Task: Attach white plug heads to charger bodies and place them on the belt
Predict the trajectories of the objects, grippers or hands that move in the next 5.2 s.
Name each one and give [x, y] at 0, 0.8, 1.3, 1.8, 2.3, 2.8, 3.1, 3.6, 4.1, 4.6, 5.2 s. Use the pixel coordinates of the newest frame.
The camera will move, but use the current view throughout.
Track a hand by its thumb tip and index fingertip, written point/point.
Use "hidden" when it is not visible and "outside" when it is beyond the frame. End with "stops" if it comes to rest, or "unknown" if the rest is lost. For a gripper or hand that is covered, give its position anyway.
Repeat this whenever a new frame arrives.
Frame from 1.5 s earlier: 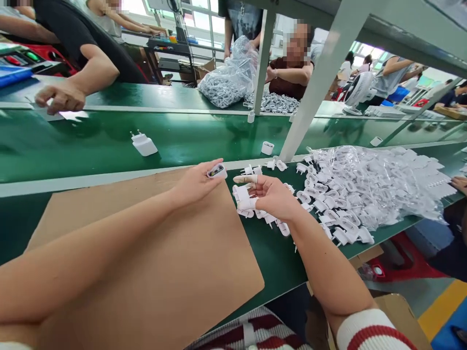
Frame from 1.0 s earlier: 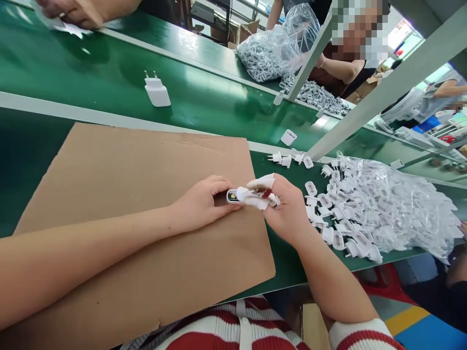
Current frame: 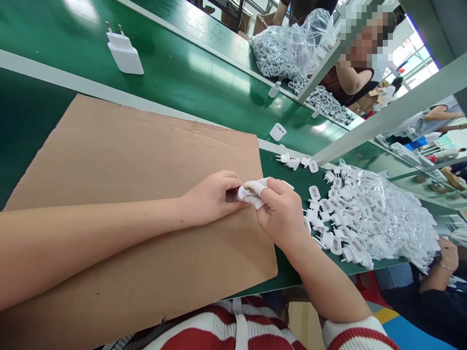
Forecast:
white charger body: [242, 194] [242, 195] [244, 197] [245, 197] [247, 198] [248, 182] [253, 153] [234, 107] [221, 107] stops
white two-pin plug head: [248, 193] [247, 192] [250, 193] [249, 194] [252, 195] [251, 175] [253, 141] [236, 98] [223, 95] stops
white charger body: [277, 131] [277, 131] [277, 131] [277, 131] [277, 131] [277, 131] [277, 131] [277, 131] [192, 76] [250, 191] [245, 188]
white two-pin plug head: hidden hidden hidden hidden hidden hidden hidden hidden [282, 169] [264, 180] [252, 187]
left hand: [250, 202]/[243, 201] [251, 203]/[240, 202] [252, 205]/[242, 204] [249, 206]/[237, 206] [255, 209]/[245, 203] [257, 190]/[250, 181] [263, 157]/[252, 151] [235, 113]/[228, 85] [191, 104]/[175, 88] [257, 208]/[247, 186] [255, 199]/[245, 195]
right hand: [263, 194]/[255, 201] [265, 198]/[261, 206] [265, 198]/[261, 204] [264, 199]/[257, 205] [262, 202]/[253, 201] [267, 180]/[273, 159] [286, 177]/[284, 161] [298, 179]/[287, 170] [281, 170]/[278, 163] [266, 183]/[265, 171] [260, 190]/[250, 186]

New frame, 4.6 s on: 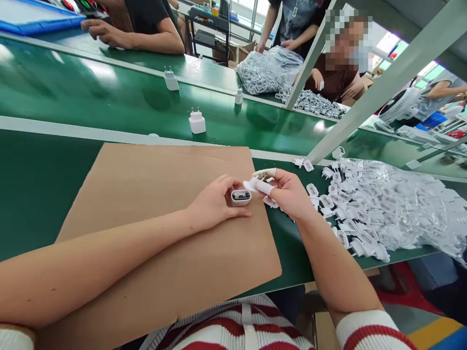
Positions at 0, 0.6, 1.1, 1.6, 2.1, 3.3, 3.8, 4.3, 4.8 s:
white charger body: [241, 196] [235, 194] [233, 196] [233, 197] [233, 196] [248, 185] [249, 150] [250, 122] [222, 124]
white two-pin plug head: [252, 185] [236, 190] [233, 193] [230, 192] [233, 193] [239, 177] [232, 156] [225, 136] [218, 115]
white charger body: hidden hidden hidden hidden [295, 144] [295, 144] [295, 144] [295, 144] [269, 137]
white two-pin plug head: hidden hidden hidden hidden hidden hidden [270, 175] [271, 176] [282, 171]
left hand: [252, 211]/[242, 193] [249, 204]/[241, 202] [247, 204]/[239, 204] [249, 204]/[240, 203] [248, 204]/[239, 204] [241, 195]/[233, 184] unknown
right hand: [252, 187]/[253, 177] [251, 195]/[242, 192] [254, 196]/[237, 193] [251, 193]/[241, 189] [256, 197]/[242, 195] [239, 199]/[240, 187] [264, 200]/[267, 193] [280, 202]/[273, 198] [280, 175]/[281, 165]

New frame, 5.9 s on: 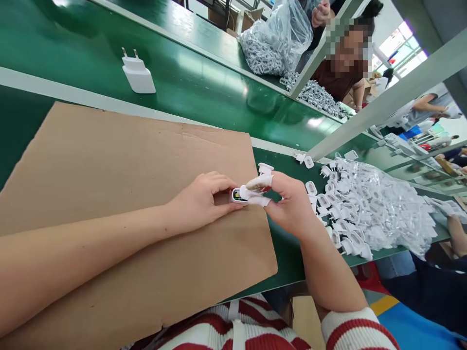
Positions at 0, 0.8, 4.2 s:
white charger body: [239, 195] [234, 195] [47, 36]
white two-pin plug head: [249, 193] [237, 194] [15, 0]
left hand: [244, 205]/[244, 195] [244, 204]/[240, 198] [208, 100]/[185, 50]
right hand: [255, 195]/[248, 190] [257, 196]/[242, 197] [311, 221]/[310, 215]

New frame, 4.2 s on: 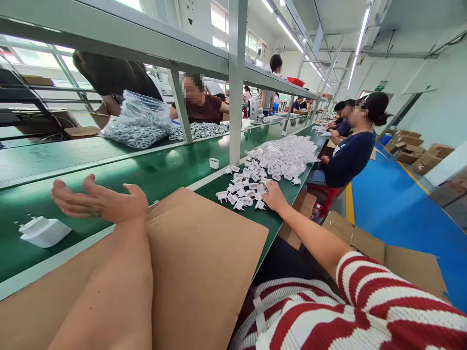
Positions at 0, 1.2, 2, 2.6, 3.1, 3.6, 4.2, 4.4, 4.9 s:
white charger body: [214, 163] [214, 163] [191, 170] [220, 212] [221, 217] [221, 218] [220, 218] stops
white two-pin plug head: hidden hidden [233, 171] [226, 193] [223, 207] stops
right hand: [265, 193]/[262, 191] [224, 178]/[221, 173] [228, 169]/[226, 170] [227, 192]/[223, 190] [226, 205]/[219, 202] [225, 206]/[215, 206] [227, 204]/[228, 211] [229, 205]/[231, 210] [225, 208]/[218, 207]

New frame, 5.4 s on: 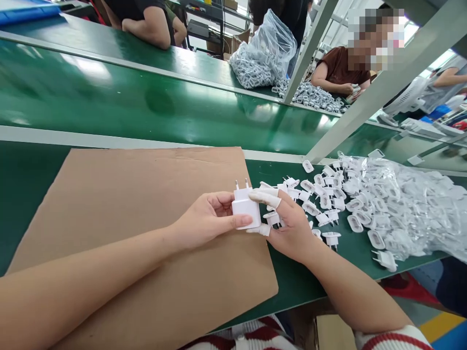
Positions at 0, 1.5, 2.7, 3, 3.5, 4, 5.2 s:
white charger body: [247, 214] [254, 212] [251, 220] [250, 218] [231, 183] hidden hidden
white two-pin plug head: [243, 194] [256, 200] [258, 234] [252, 229] [223, 178] hidden hidden
left hand: [255, 219]/[257, 203] [242, 222]/[244, 200] [230, 223]/[237, 232] [233, 218]/[254, 213] [234, 190]/[225, 175] unknown
right hand: [253, 221]/[251, 195] [257, 228]/[271, 202] [264, 221]/[262, 212] [259, 219]/[258, 208] [299, 180]/[300, 169] [303, 181]/[299, 170] [286, 178]/[283, 174]

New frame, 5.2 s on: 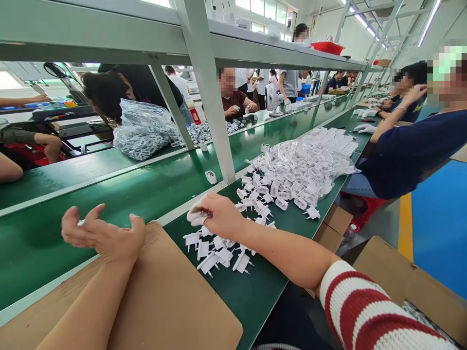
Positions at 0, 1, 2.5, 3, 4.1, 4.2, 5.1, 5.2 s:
white charger body: [211, 177] [211, 177] [157, 295] [158, 298] [131, 270] [126, 243] [120, 224] [120, 224]
white two-pin plug head: [198, 216] [180, 314] [100, 306] [74, 347] [118, 267] [118, 238] [107, 220] [107, 220]
left hand: [141, 217]/[110, 210] [167, 217]/[168, 218] [178, 293]/[180, 279] [176, 295]/[184, 287] [163, 258]/[158, 252] [153, 236]/[143, 234] [197, 191]/[190, 182] [196, 190]/[189, 183]
right hand: [201, 218]/[196, 218] [189, 307]/[179, 315] [175, 270]/[159, 260] [166, 285]/[149, 287] [200, 242]/[189, 233] [205, 241]/[192, 237] [191, 263]/[177, 256] [192, 263]/[175, 255]

